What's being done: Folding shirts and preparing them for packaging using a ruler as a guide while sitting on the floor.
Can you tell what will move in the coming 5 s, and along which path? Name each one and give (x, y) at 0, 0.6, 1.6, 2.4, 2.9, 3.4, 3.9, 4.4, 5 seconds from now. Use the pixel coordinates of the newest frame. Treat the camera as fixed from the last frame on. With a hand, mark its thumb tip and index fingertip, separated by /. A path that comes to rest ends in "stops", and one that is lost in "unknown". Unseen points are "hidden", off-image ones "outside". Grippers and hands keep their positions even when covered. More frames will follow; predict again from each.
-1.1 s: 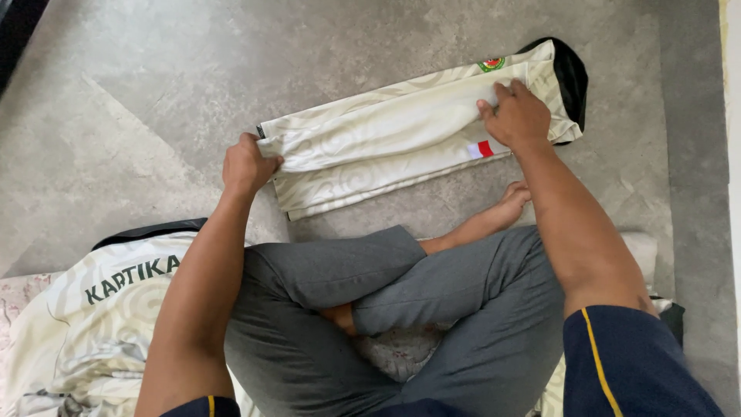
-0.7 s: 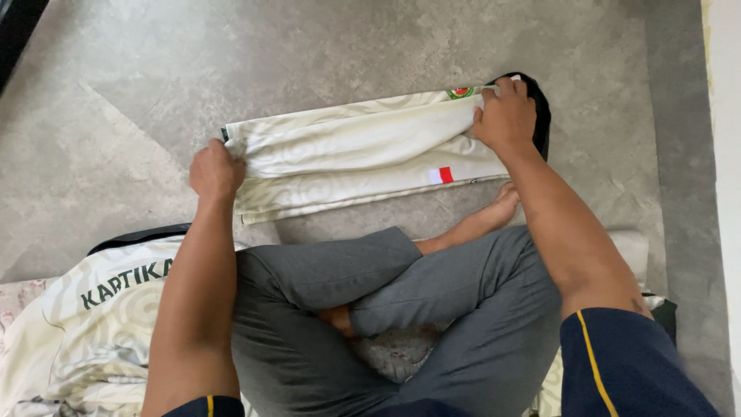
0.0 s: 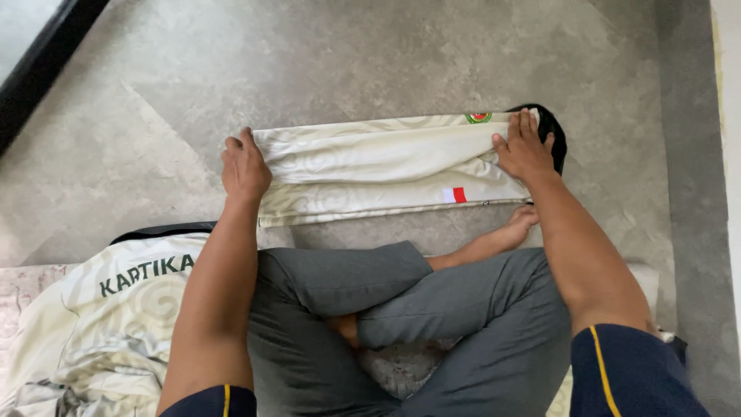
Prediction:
cream long-sleeved shirt with black collar: (405, 164) (419, 164) (439, 168) (436, 163) (444, 163) (450, 163) (451, 162) (453, 161) (434, 163)
left hand: (258, 164)/(246, 133) (292, 173)/(258, 170) (311, 180)/(291, 176) (324, 163)/(301, 156) (347, 173)/(329, 158) (357, 195)/(354, 161) (357, 180)/(353, 154) (351, 173)/(338, 155) (337, 165)/(318, 160)
right hand: (496, 133)/(516, 116) (485, 148)/(507, 128) (383, 186)/(382, 158) (333, 182)/(337, 155) (344, 168)/(337, 163) (354, 173)/(362, 174) (373, 166)/(390, 147) (381, 164)/(386, 148) (363, 173)/(362, 156)

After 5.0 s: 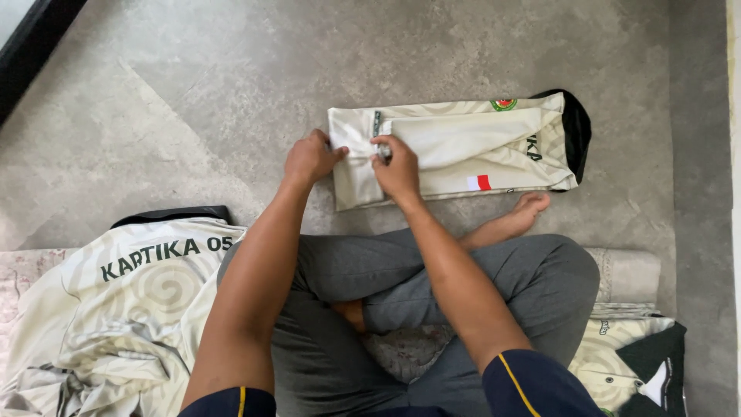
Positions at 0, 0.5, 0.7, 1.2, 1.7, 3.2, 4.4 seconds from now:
cream long-sleeved shirt with black collar: (445, 151) (443, 148) (436, 149) (434, 148) (420, 150) stops
right hand: (373, 160)/(371, 143) (385, 157)/(385, 140) (380, 158)/(378, 137) (388, 159)/(386, 140) (381, 159)/(378, 137) (360, 176)/(385, 137) (395, 151)/(412, 134)

